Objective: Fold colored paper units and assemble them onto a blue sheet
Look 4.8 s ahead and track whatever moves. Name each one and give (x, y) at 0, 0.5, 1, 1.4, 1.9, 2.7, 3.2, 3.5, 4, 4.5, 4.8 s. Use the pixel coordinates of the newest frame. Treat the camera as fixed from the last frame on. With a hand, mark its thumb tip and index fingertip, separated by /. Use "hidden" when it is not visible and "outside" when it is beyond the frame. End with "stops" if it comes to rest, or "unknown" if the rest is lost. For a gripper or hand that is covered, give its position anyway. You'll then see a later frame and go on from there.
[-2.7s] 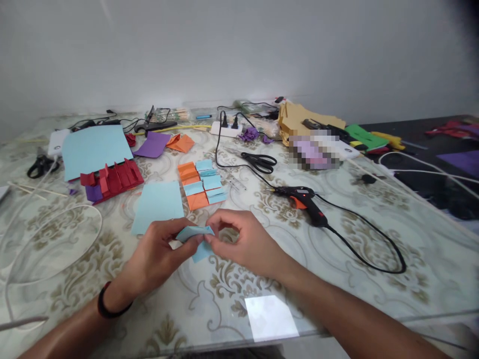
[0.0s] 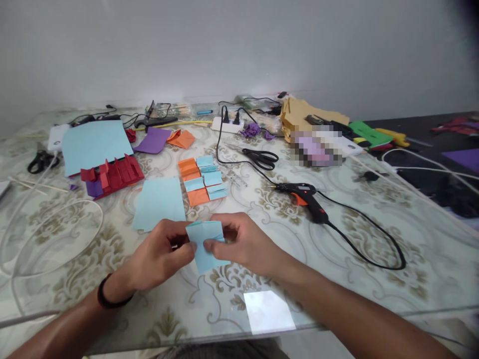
small light blue folded paper: (207, 246) (208, 242) (204, 233) (200, 245) (199, 247) (201, 221) (202, 227) (202, 223) (202, 222) (203, 230) (203, 228)
left hand: (197, 244)/(198, 257) (200, 245)/(192, 255) (195, 239)/(188, 251) (200, 241)/(192, 254) (201, 241)/(192, 255) (196, 228)/(192, 225) (194, 230)/(191, 239) (193, 222)/(190, 232) (195, 222)/(188, 232) (195, 224)/(183, 235) (195, 223)/(192, 214)

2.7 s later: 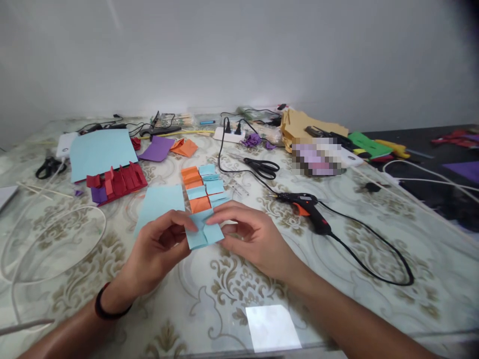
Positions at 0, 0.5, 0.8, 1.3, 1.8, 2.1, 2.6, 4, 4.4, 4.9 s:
small light blue folded paper: (204, 230) (205, 236) (205, 233) (204, 232) (205, 239) (206, 238) (205, 237) (205, 243) (202, 236) (200, 238)
left hand: (198, 237)/(195, 234) (197, 239)/(194, 249) (196, 231)/(193, 242) (197, 231)/(190, 241) (197, 233)/(185, 244) (197, 232)/(195, 223) (200, 232)/(198, 229) (208, 237)/(204, 253) (201, 228)/(202, 249) (195, 221)/(202, 241)
right hand: (215, 238)/(207, 227) (212, 234)/(213, 239) (213, 232)/(219, 233) (211, 230)/(218, 233) (207, 237)/(227, 230) (209, 233)/(220, 222) (211, 227)/(216, 220) (201, 236)/(226, 249) (206, 231)/(215, 239) (204, 235)/(214, 235)

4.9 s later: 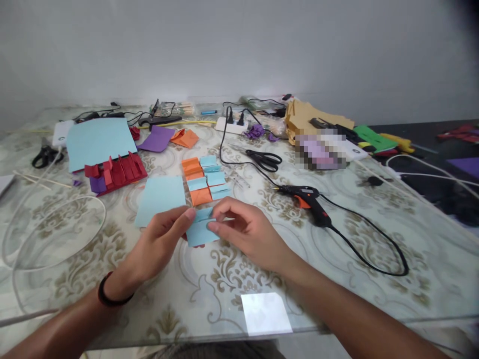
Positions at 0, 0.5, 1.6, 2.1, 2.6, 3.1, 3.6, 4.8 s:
small light blue folded paper: (201, 227) (199, 217) (192, 221) (187, 216) stops
large black-handled scissors: (260, 159) (260, 159) (258, 160) (276, 148) (247, 228) (241, 233) (241, 236) (238, 236)
left hand: (196, 211)/(203, 231) (203, 226)/(198, 201) (196, 216)/(198, 229) (193, 215)/(195, 219) (197, 216)/(198, 223) (197, 214)/(195, 215) (197, 215)/(189, 208) (197, 216)/(191, 210)
right hand: (205, 224)/(215, 225) (209, 221)/(215, 225) (258, 155)/(260, 150) (268, 157)/(270, 139) (252, 252)/(226, 221) (243, 250)/(224, 232) (242, 254)/(226, 240) (241, 255)/(225, 240)

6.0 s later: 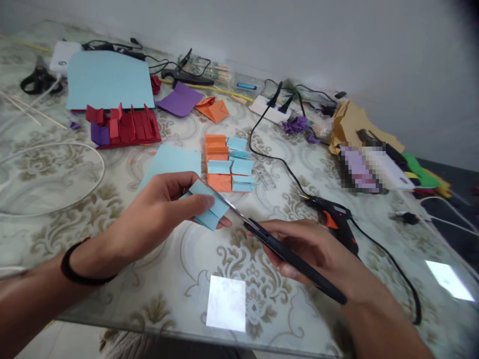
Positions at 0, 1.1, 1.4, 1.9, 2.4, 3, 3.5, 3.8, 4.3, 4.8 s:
small light blue folded paper: (207, 204) (212, 202) (218, 203) (216, 204) (226, 223) (234, 225) (239, 233) (237, 233) (242, 230) (252, 233)
large black-handled scissors: (272, 244) (282, 205) (294, 175) (311, 153) (347, 153) stops
left hand: (219, 198)/(223, 206) (222, 196)/(220, 202) (225, 199)/(222, 205) (219, 195)/(218, 197) (225, 210)/(214, 212) (231, 214)/(221, 214) (234, 225)/(227, 232) (226, 219)/(225, 235) (228, 218)/(228, 228) (231, 233)/(252, 237)
right hand: (269, 267)/(247, 234) (270, 222)/(257, 202) (294, 185)/(301, 163) (320, 147)/(310, 140) (230, 216)/(237, 224) (241, 219)/(241, 213) (242, 226)/(247, 231) (240, 221)/(242, 210) (240, 220)/(243, 221) (249, 227)/(244, 238)

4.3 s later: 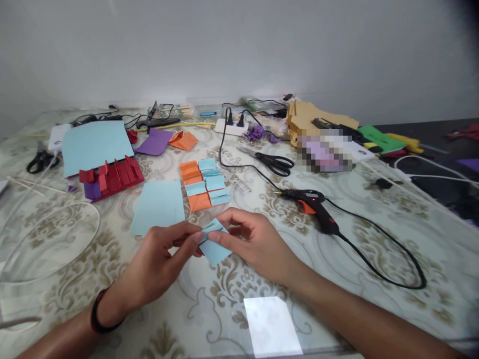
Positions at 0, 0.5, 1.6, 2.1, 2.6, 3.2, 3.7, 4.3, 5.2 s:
small light blue folded paper: (215, 242) (218, 243) (212, 242) (215, 245) (215, 252) (213, 254) (210, 262) (201, 243) (207, 234)
left hand: (202, 235)/(207, 244) (203, 247)/(215, 246) (197, 242)/(207, 242) (203, 240)/(204, 251) (207, 244)/(198, 268) (210, 251)/(199, 276) (207, 250)/(199, 275) (198, 231)/(192, 254) (200, 233)/(199, 232)
right hand: (206, 234)/(213, 234) (214, 238)/(212, 248) (212, 242)/(206, 246) (213, 229)/(214, 240) (205, 239)/(215, 247) (203, 239)/(218, 252) (203, 249)/(217, 259) (217, 234)/(198, 224) (212, 231)/(215, 228)

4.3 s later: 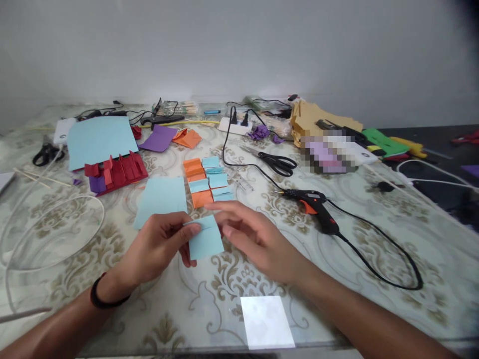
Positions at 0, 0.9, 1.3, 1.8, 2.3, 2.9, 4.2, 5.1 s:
small light blue folded paper: (204, 237) (211, 229) (212, 233) (213, 235) (210, 233) (210, 237) (211, 232) (208, 227)
left hand: (203, 226)/(195, 248) (204, 228)/(203, 227) (205, 230)/(208, 225) (201, 232)/(215, 229) (205, 230)/(208, 224) (210, 232)/(211, 237) (207, 229)/(204, 221) (209, 229)/(205, 229)
right hand: (221, 229)/(203, 219) (217, 225)/(220, 223) (214, 229)/(216, 222) (225, 227)/(216, 229) (216, 232)/(214, 225) (207, 237)/(211, 230) (214, 227)/(209, 222) (217, 234)/(207, 233)

